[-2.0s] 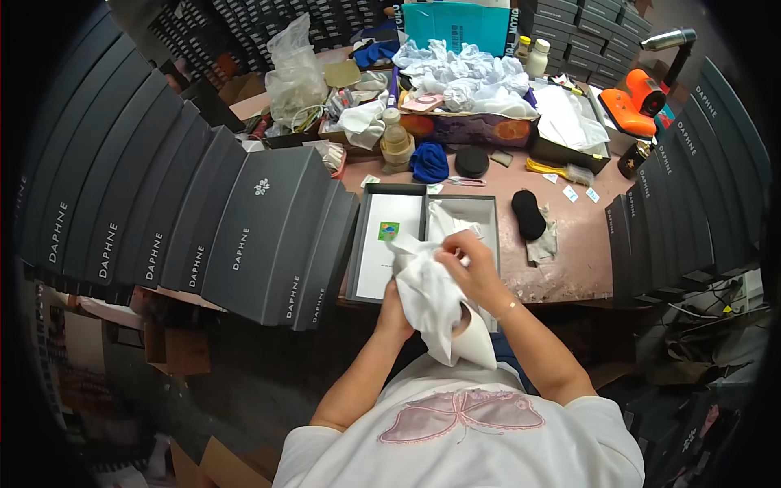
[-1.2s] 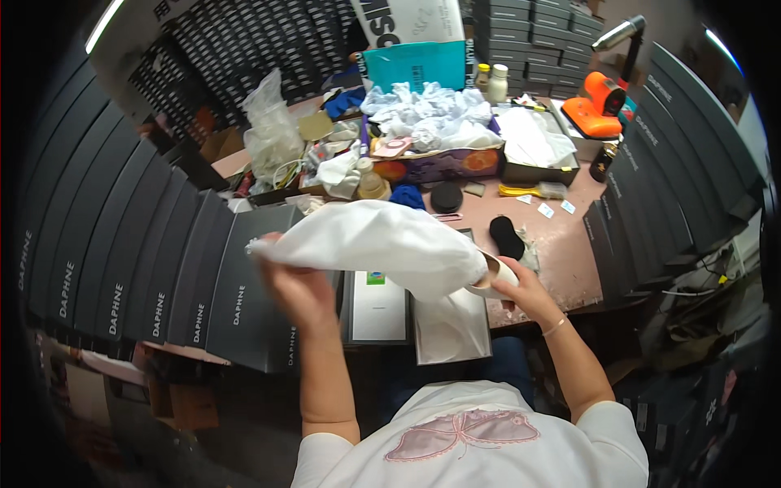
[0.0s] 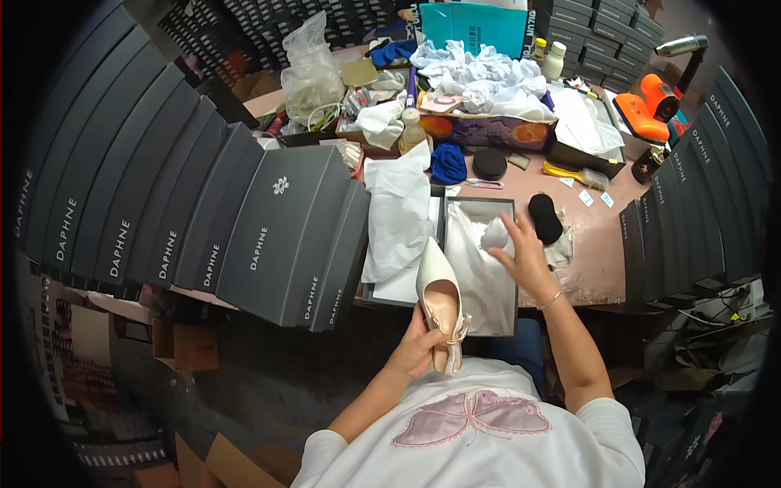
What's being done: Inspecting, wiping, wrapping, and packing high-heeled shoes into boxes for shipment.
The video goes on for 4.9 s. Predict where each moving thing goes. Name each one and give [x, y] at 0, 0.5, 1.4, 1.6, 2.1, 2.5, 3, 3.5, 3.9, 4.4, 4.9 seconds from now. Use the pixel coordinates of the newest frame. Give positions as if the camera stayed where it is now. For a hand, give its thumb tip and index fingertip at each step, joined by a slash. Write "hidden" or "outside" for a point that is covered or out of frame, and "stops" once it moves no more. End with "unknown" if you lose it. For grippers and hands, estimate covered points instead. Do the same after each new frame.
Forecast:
white slingback high-heeled shoe: [441, 303] [432, 295] [442, 340] [435, 340] [443, 347] [432, 337] [433, 341] [461, 319] [439, 312] [437, 316] [437, 300]
crumpled white paper wad: [494, 235] [495, 256] [495, 256] [495, 256] [495, 256] [495, 256] [495, 256] [487, 237] [463, 298] [440, 319] [427, 291]
left hand: [444, 333]/[435, 294] [404, 293]/[394, 267] [422, 284]/[437, 279] [413, 285]/[426, 284] [429, 297]/[440, 293] [419, 289]/[434, 283] [419, 300]/[428, 295] [465, 332]/[457, 308] [443, 325]/[435, 300] [444, 340]/[434, 309] [435, 310]/[456, 303]
right hand: [490, 253]/[498, 222] [418, 315]/[427, 305] [442, 339]/[436, 322] [409, 327]/[424, 312] [436, 344]/[443, 333] [426, 386]/[425, 343] [417, 381]/[427, 346] [501, 254]/[489, 242] [473, 292]/[462, 270] [439, 334]/[453, 317] [438, 289]/[438, 261]

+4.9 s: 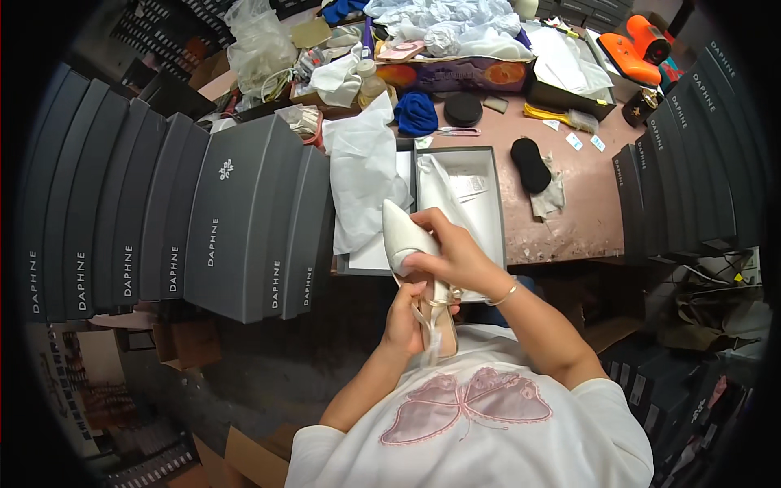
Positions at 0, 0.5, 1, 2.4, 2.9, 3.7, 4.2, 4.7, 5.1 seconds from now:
white slingback high-heeled shoe: [417, 268] [401, 266] [396, 277] [403, 270] [389, 290] [395, 286] [400, 286] [386, 242] [371, 238]
crumpled white paper wad: [404, 260] [388, 259] [373, 259] [382, 268] [371, 295] hidden hidden hidden hidden
black oval sponge: [530, 165] [530, 165] [530, 165] [530, 165] [530, 165] [530, 165] [530, 165] [525, 156] [465, 247]
left hand: [416, 279]/[440, 268] [395, 258]/[430, 243] [384, 266]/[416, 263] [389, 293]/[410, 260] [414, 311]/[399, 275] [396, 284]/[407, 257] [395, 303]/[426, 255] [391, 249]/[401, 217] [386, 241]/[383, 211]
right hand: [416, 257]/[414, 224] [444, 338]/[438, 317] [447, 349]/[463, 314] [487, 317]/[483, 324] [466, 328]/[469, 321] [466, 340]/[466, 327] [448, 363]/[448, 341] [521, 175]/[529, 153] [490, 260]/[473, 221]

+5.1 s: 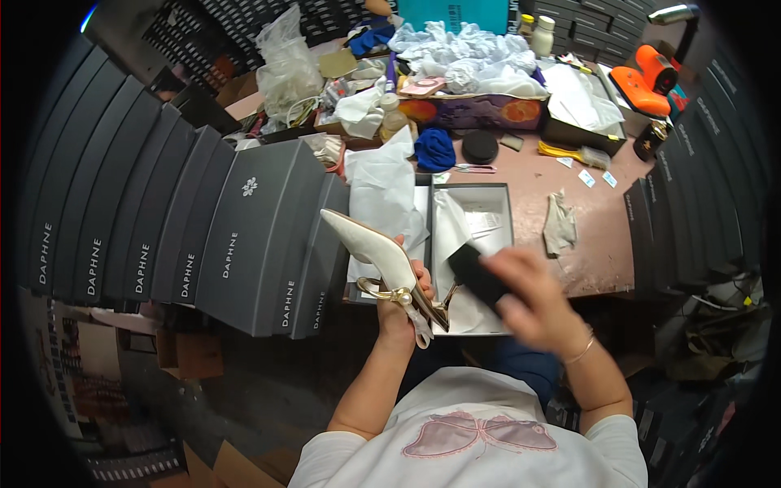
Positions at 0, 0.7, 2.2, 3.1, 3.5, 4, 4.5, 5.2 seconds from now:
white slingback high-heeled shoe: [388, 264] [365, 291] [396, 239] stops
white slingback high-heeled shoe: hidden hidden [445, 252] hidden hidden hidden [584, 218] [525, 311]
white fabric shoe bag: [455, 238] [455, 238] [439, 281] [416, 339] [436, 370] [473, 313] [487, 249] [489, 255]
crumpled white paper wad: hidden hidden hidden hidden hidden hidden [587, 225] [528, 318]
black oval sponge: [481, 277] [473, 339] [543, 213] stops
left hand: [403, 268]/[402, 239] [378, 280]/[384, 273] [438, 302]/[428, 265] [351, 294]/[375, 291] [360, 301]/[379, 315] [340, 243]/[367, 231] [489, 277]/[481, 262] [500, 262]/[500, 256]
right hand: [504, 291]/[490, 252] [488, 353]/[477, 324] [452, 288]/[463, 244] [490, 318]/[483, 292] [491, 358]/[470, 333] [524, 302]/[512, 282] [618, 255]/[610, 243] [562, 269]/[555, 256]

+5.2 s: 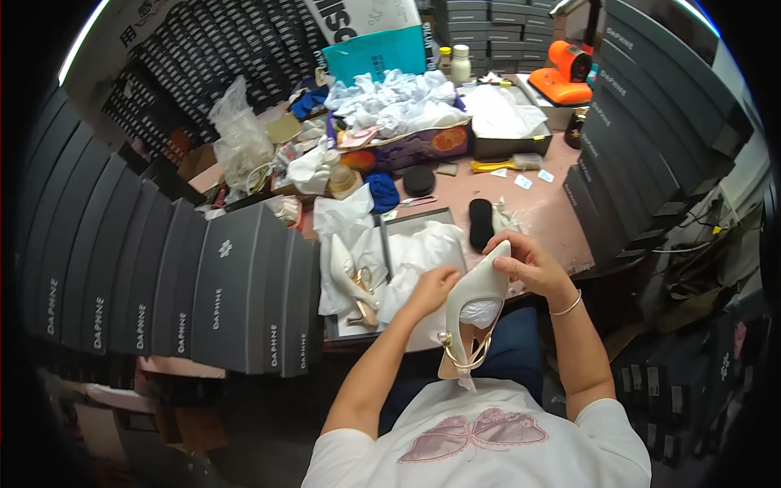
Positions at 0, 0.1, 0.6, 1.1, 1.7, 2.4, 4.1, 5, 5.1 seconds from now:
white slingback high-heeled shoe: [475, 307] [483, 305] [417, 326] [392, 315] [376, 352] [420, 365] [428, 359] [403, 339] [416, 340]
crumpled white paper wad: [480, 312] [487, 310] [417, 318] [431, 248] [431, 248] [431, 248] [426, 247] [408, 324] [417, 333]
left hand: [454, 277]/[454, 273] [443, 271]/[442, 260] [410, 339]/[415, 318] [357, 338]/[390, 317] [347, 325]/[357, 313] [392, 324]/[407, 310] [425, 369]/[417, 348] [414, 364]/[394, 325] [414, 364]/[405, 326]
right hand: [495, 263]/[489, 255] [496, 262]/[490, 254] [427, 329]/[426, 313] [395, 345]/[389, 318] [365, 372]/[374, 357] [413, 370]/[407, 337] [431, 263]/[425, 240] [410, 345]/[405, 314] [418, 345]/[409, 282]

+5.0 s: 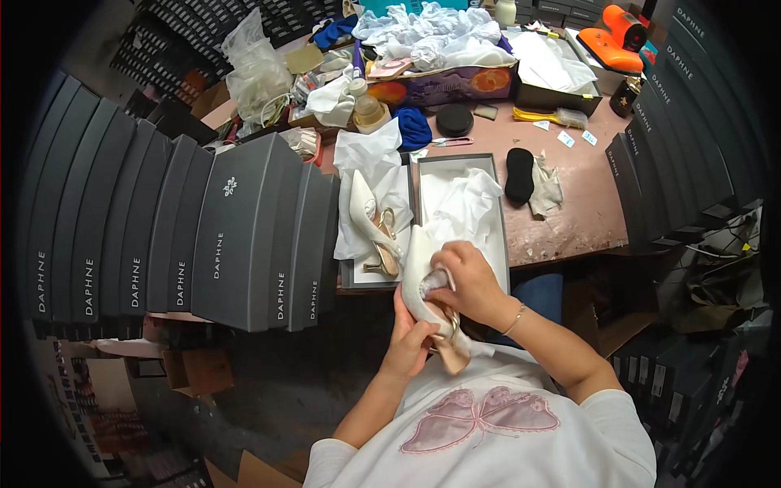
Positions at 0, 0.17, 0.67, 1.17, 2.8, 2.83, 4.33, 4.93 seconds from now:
white slingback high-heeled shoe: [427, 296] [442, 301] [406, 287] [414, 278] [423, 234] [422, 237] [407, 212] [378, 212]
crumpled white paper wad: [436, 282] [446, 295] hidden hidden hidden hidden hidden hidden
off-white wiping rag: [545, 187] [545, 187] [545, 187] [545, 187] [561, 155] [558, 158] [373, 92] [371, 95]
left hand: [437, 327]/[418, 279] [438, 328]/[431, 282] [403, 295]/[432, 261] [405, 297]/[447, 259] [403, 260]/[431, 245] [401, 262]/[433, 249] [384, 238]/[407, 218] [359, 234]/[378, 213]
right hand: [434, 304]/[434, 269] [445, 308]/[442, 234] [463, 331]/[451, 298] [455, 348]/[449, 340] [572, 141]/[569, 142] [572, 143]/[568, 142] [376, 99]/[370, 80] [373, 102]/[369, 85]

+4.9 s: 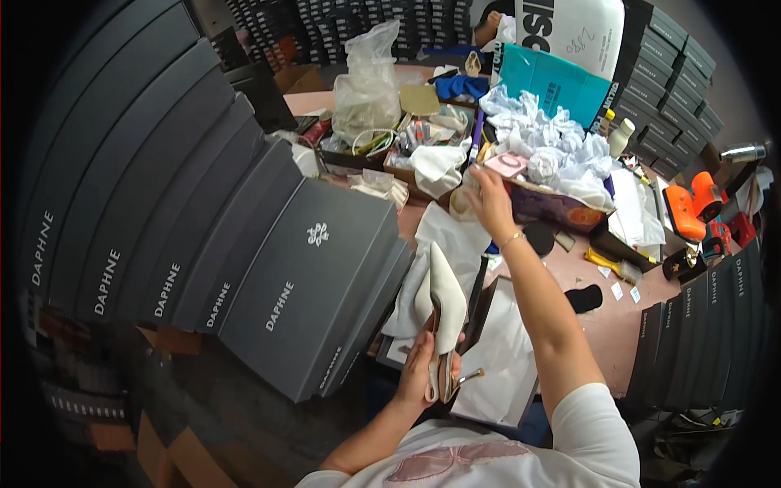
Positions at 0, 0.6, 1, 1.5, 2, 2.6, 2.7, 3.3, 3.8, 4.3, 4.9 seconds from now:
white slingback high-heeled shoe: [447, 315] [463, 373] [452, 378] [445, 375] [446, 373] [433, 361] [425, 357] [430, 356] [443, 359] [437, 366] [439, 366]
off-white wiping rag: [471, 178] [488, 441] [474, 438] [476, 435] [464, 453] [451, 442] [451, 449] [460, 435] [490, 445] [482, 439] [459, 433]
left hand: [424, 332]/[443, 312] [437, 379]/[475, 389] [433, 389]/[464, 396] [429, 389]/[459, 394] [429, 386]/[458, 390] [408, 366]/[450, 372] [396, 363]/[444, 362] [409, 371]/[442, 356] [441, 386]/[458, 371] [416, 390]/[451, 377] [419, 391]/[450, 380]
right hand: [473, 188]/[476, 169] [480, 438]/[479, 427] [460, 440]/[459, 431] [457, 434]/[458, 427] [453, 447]/[451, 441] [442, 442]/[439, 436] [442, 449]/[437, 442] [450, 437]/[446, 427] [475, 428]/[470, 410] [472, 432]/[469, 422] [442, 439]/[439, 429]

